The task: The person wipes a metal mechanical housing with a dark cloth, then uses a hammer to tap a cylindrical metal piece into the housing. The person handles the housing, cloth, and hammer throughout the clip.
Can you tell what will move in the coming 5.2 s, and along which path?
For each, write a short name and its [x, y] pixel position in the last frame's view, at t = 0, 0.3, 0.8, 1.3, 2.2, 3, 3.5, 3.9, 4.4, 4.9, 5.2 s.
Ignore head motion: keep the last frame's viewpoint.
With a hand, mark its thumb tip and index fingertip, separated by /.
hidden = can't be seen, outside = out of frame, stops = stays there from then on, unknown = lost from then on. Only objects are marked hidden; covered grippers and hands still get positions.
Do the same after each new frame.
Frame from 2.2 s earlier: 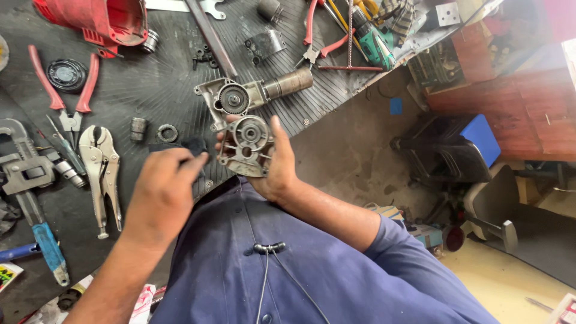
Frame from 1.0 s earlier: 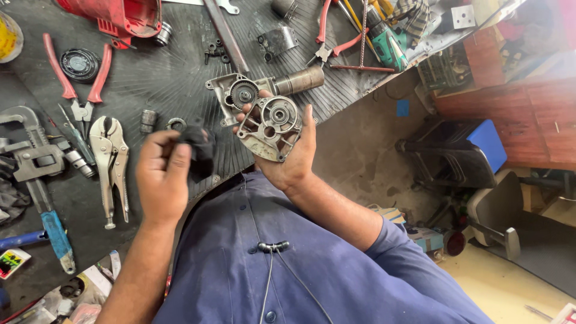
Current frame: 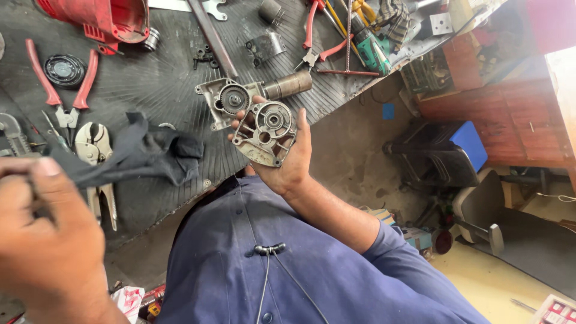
metal housing plate with bearing: [265, 133] [281, 138] [301, 146] [268, 63] [211, 34] [205, 85] [201, 4] outside outside outside outside
dark cloth: [144, 155] [191, 170] [252, 169] [209, 75] [131, 39] [176, 106] [181, 33] outside outside outside outside
left hand: [40, 205]/[53, 207] [145, 176]/[167, 176] [251, 146]/[240, 147] [240, 84]/[238, 74] outside [186, 135]/[190, 108] [182, 58]/[178, 45] outside outside outside outside
right hand: [301, 108]/[251, 98] [315, 118]/[272, 109] [327, 124]/[294, 119] [298, 48]/[265, 35] [249, 20]/[209, 1] [233, 79]/[202, 63] outside outside outside outside outside

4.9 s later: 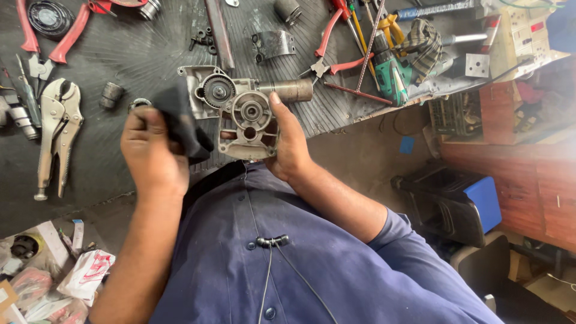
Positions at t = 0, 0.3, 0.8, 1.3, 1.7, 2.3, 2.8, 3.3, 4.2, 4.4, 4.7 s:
metal housing plate with bearing: [249, 127] [242, 136] [220, 174] [260, 128] [275, 120] [283, 121] [295, 99] [299, 91] [292, 92] [271, 113] [242, 149]
dark cloth: [183, 124] [213, 122] [201, 104] [200, 105] [230, 122] [244, 110] [258, 94] [265, 80] [261, 70] [240, 101] [139, 122]
left hand: [157, 111]/[163, 112] [204, 134]/[200, 124] [208, 122]/[201, 125] [206, 114]/[191, 100] [246, 140]/[242, 134] [253, 121]/[247, 132] [273, 103]/[257, 111] [277, 89]/[262, 98] [269, 80]/[249, 90] [246, 111]/[228, 113] [68, 95]/[98, 90]
right hand: [278, 95]/[241, 98] [258, 113]/[247, 109] [230, 143]/[218, 141] [288, 95]/[259, 99] [299, 91]/[273, 91] [306, 92]/[281, 95] [317, 69]/[296, 78] [301, 72]/[297, 72] [296, 68]/[292, 68] [281, 81]/[277, 83] [255, 117]/[251, 116]

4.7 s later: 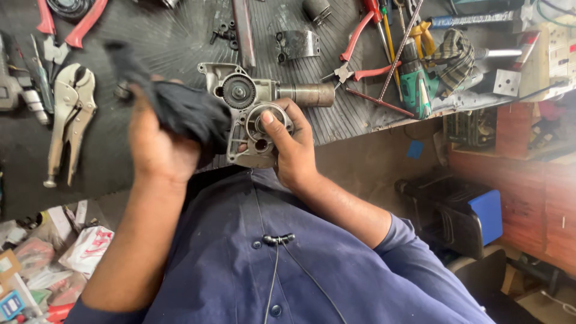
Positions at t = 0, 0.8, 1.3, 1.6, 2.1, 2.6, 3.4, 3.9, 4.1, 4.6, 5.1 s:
metal housing plate with bearing: [256, 136] [145, 189] [199, 193] [195, 183] [179, 150] [178, 86] [208, 90] [189, 95] [198, 80] [185, 54] [174, 55]
dark cloth: [184, 110] [12, 231] [76, 258] outside [15, 140] [120, 85] [94, 59] [102, 56] [123, 72] [130, 67] [119, 44]
left hand: [140, 87]/[160, 85] [44, 264]/[22, 216] [53, 261]/[60, 246] outside [44, 139]/[61, 133] [150, 96]/[152, 72] [117, 66]/[125, 51] [145, 70]/[140, 56] [149, 72]/[145, 50] [166, 88]/[172, 76] [155, 51]/[148, 34]
right hand: [269, 113]/[265, 112] [229, 161]/[128, 126] [271, 182]/[209, 147] [266, 169]/[209, 121] [261, 137]/[213, 98] [209, 98]/[226, 42] [210, 79]/[224, 65] [178, 78]/[204, 52] [186, 70]/[212, 46] [208, 36]/[219, 10] [202, 36]/[197, 23]

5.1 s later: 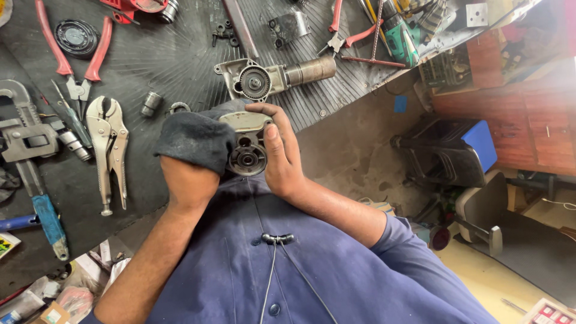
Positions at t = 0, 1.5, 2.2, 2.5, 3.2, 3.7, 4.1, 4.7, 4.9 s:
metal housing plate with bearing: [246, 142] [269, 142] [263, 131] [268, 137] [261, 108] [272, 101] [297, 86] [324, 33] [335, 20]
dark cloth: [196, 140] [184, 138] [203, 127] [195, 119] [211, 120] [217, 119] [212, 97] [279, 56] [312, 39]
left hand: [221, 137]/[214, 127] [212, 142]/[208, 114] [222, 118]/[219, 107] [233, 142]/[228, 125] [227, 123]/[211, 92] [244, 135]/[240, 121] [251, 115]/[248, 97] [299, 86]/[309, 58] [320, 64]/[335, 40]
right hand: [270, 128]/[250, 110] [292, 109]/[266, 112] [260, 106]/[254, 97] [262, 111]/[253, 105] [288, 93]/[272, 78] [292, 86]/[273, 55] [327, 59]/[303, 33] outside outside

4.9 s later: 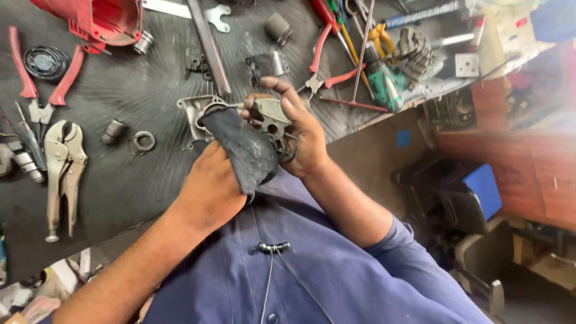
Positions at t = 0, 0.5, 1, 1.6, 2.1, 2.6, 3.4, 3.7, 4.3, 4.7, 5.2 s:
metal housing plate with bearing: [272, 128] [311, 98] [317, 106] [264, 135] [218, 180] [195, 201] [235, 195] [211, 193] [140, 173] [151, 173] [186, 154]
dark cloth: [243, 148] [272, 137] [276, 128] [163, 179] [110, 197] [129, 231] [149, 218] [116, 202] [134, 230] [47, 198] [106, 186]
left hand: [252, 173]/[267, 152] [296, 154]/[298, 143] [288, 147]/[295, 138] [222, 188]/[171, 121] [142, 221]/[146, 197] [134, 237]/[124, 206] [136, 217]/[140, 207] [85, 217]/[92, 192] [117, 200]/[129, 174] [56, 198]/[24, 174] [156, 217]/[165, 178]
right hand: [289, 97]/[266, 77] [339, 113]/[316, 67] [332, 121]/[311, 85] [323, 102]/[275, 86] [274, 132]/[219, 117] [250, 167]/[196, 146] [285, 154]/[228, 141] [250, 163]/[206, 138] [179, 167]/[159, 132] [190, 158]/[136, 118] [230, 137]/[179, 103]

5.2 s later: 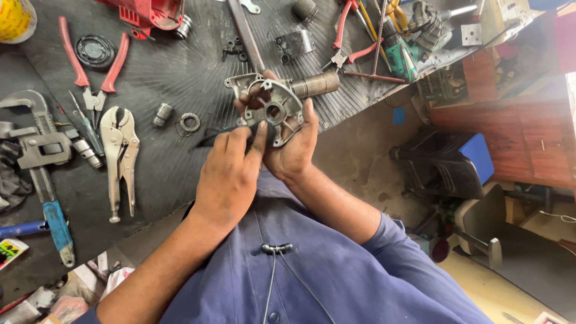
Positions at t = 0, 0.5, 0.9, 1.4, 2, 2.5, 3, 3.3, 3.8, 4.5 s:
metal housing plate with bearing: [272, 112] [280, 134] [278, 144] [280, 139] [268, 139] [271, 132] [277, 127] [273, 132] [273, 127] [268, 107]
dark cloth: [220, 138] [200, 142] [218, 125] [215, 125] [231, 122] [236, 117] [230, 138] [232, 140] [238, 136] [256, 126]
left hand: [257, 162]/[265, 128] [200, 146]/[193, 123] [206, 149]/[197, 125] [202, 134]/[195, 129] [250, 151]/[261, 140] [261, 144]/[243, 127] [224, 133]/[204, 118] [223, 134]/[207, 123] [234, 134]/[217, 123] [262, 127]/[252, 100]
right hand: [310, 94]/[264, 70] [323, 110]/[256, 98] [312, 103]/[244, 114] [308, 97]/[246, 106] [267, 106]/[235, 116] [269, 150]/[261, 101] [316, 100]/[256, 93] [309, 113]/[257, 99] [305, 116]/[256, 95] [290, 112]/[257, 82]

